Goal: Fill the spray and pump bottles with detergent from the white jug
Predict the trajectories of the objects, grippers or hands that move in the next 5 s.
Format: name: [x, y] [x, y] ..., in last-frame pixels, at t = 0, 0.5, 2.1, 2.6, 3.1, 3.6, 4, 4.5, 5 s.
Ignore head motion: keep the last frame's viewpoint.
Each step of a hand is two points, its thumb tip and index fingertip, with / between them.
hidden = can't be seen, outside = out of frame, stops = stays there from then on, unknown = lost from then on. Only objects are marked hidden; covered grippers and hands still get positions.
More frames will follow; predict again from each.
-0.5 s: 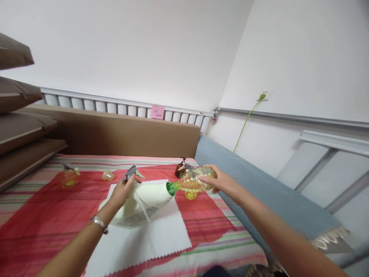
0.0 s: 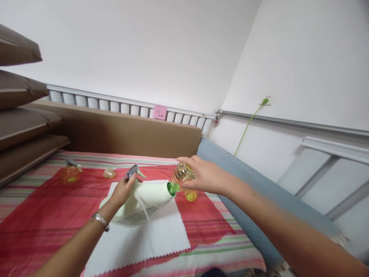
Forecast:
white detergent jug: [142, 202] [142, 201] [134, 183] stops
ribbed yellow plastic bottle: [183, 175] [176, 174] [161, 230] [139, 240] [130, 253] [120, 268] [120, 268] [117, 273] [120, 273]
grey and green trigger spray head: [133, 172] [129, 174] [74, 181] [60, 205] [72, 218] [71, 218] [68, 219] [70, 220] [74, 219]
left hand: [136, 174]/[140, 181] [131, 176]/[137, 183] [75, 179]/[94, 177] [63, 205]/[90, 198] [71, 223]/[100, 218] [73, 226]/[95, 237] [71, 227]/[90, 240] [73, 229]/[92, 243] [75, 229]/[96, 244]
right hand: [184, 185]/[178, 160] [177, 181]/[175, 161] [175, 232]/[172, 222] [158, 243]/[158, 225] outside/[157, 230] [151, 256]/[128, 255] [147, 261]/[122, 261] [150, 265]/[119, 270] [151, 267]/[133, 251]

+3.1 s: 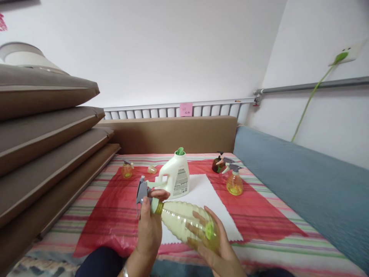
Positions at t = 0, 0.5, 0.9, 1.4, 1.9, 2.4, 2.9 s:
ribbed yellow plastic bottle: [188, 223] [181, 235] [181, 236] [181, 237] [182, 238] [183, 239] [186, 240]
left hand: [146, 196]/[161, 196] [147, 198]/[161, 207] [146, 198]/[159, 209] [147, 200]/[161, 211] [149, 200]/[164, 211] [149, 200]/[163, 212] [152, 202]/[165, 214]
right hand: [203, 242]/[206, 210] [205, 229]/[185, 229] [203, 233]/[180, 233] [206, 235]/[180, 237] [208, 237]/[188, 226] [210, 250]/[184, 231] [207, 252]/[192, 223]

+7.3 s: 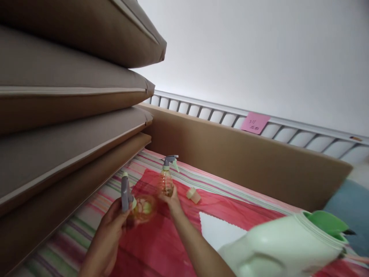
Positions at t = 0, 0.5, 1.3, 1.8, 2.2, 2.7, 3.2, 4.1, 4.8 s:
small amber spray bottle: [137, 205] [142, 203] [147, 205] [153, 207] [156, 200] [155, 200] [153, 200] [153, 199] [153, 197]
left hand: [134, 204]/[132, 200] [143, 201]/[140, 200] [147, 204]/[147, 199] [158, 214]/[156, 197] [156, 208]/[154, 193] [155, 208]/[154, 193] [156, 210]/[155, 194] [156, 203]/[153, 197] [155, 204]/[153, 196]
right hand: [161, 195]/[169, 182] [159, 188]/[168, 177] [169, 194]/[169, 181] [162, 200]/[162, 201] [163, 199]/[165, 196] [162, 198]/[165, 197] [156, 198]/[159, 198] stops

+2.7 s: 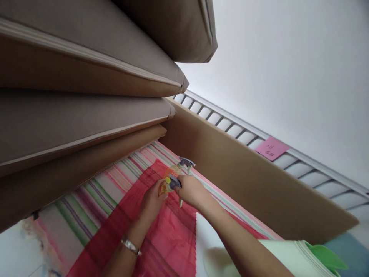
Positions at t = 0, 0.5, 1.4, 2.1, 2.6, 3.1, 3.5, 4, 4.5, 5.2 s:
right hand: [177, 187]/[178, 187] [173, 185]/[173, 186] [171, 187]/[170, 188] [171, 186]/[170, 187] [172, 190]/[170, 189] [172, 188]/[171, 188] [172, 193]/[170, 190] stops

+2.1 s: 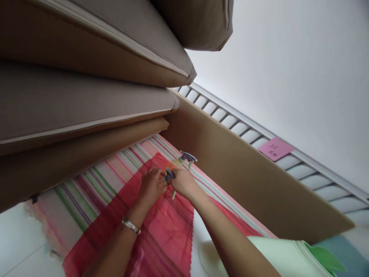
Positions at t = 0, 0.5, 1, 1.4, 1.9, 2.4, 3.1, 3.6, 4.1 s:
right hand: [172, 179]/[171, 180] [172, 183]/[171, 182] [173, 182]/[171, 181] [173, 186]/[171, 183] [173, 184]/[171, 181] [173, 185]/[171, 183] [173, 185]/[171, 182] [172, 185]/[172, 182] [182, 176]/[181, 175]

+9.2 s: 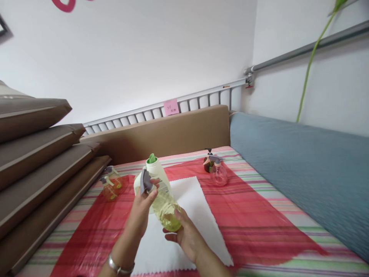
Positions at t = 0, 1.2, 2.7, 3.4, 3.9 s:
white detergent jug: [156, 175] [156, 175] [148, 194] [150, 212] [152, 213]
wide-based yellow plastic bottle: [167, 211] [167, 213] [207, 177] [204, 191] [207, 186]
grey and green trigger spray head: [146, 183] [110, 186] [119, 180] [131, 183] [134, 183]
left hand: [154, 188]/[154, 180] [115, 180]/[122, 179] [129, 177]/[135, 174] [144, 187]/[145, 188] [142, 183]/[147, 182]
right hand: [177, 208]/[171, 207] [176, 208]/[168, 210] [216, 177]/[210, 173] [218, 185]/[214, 179] [215, 177]/[216, 174]

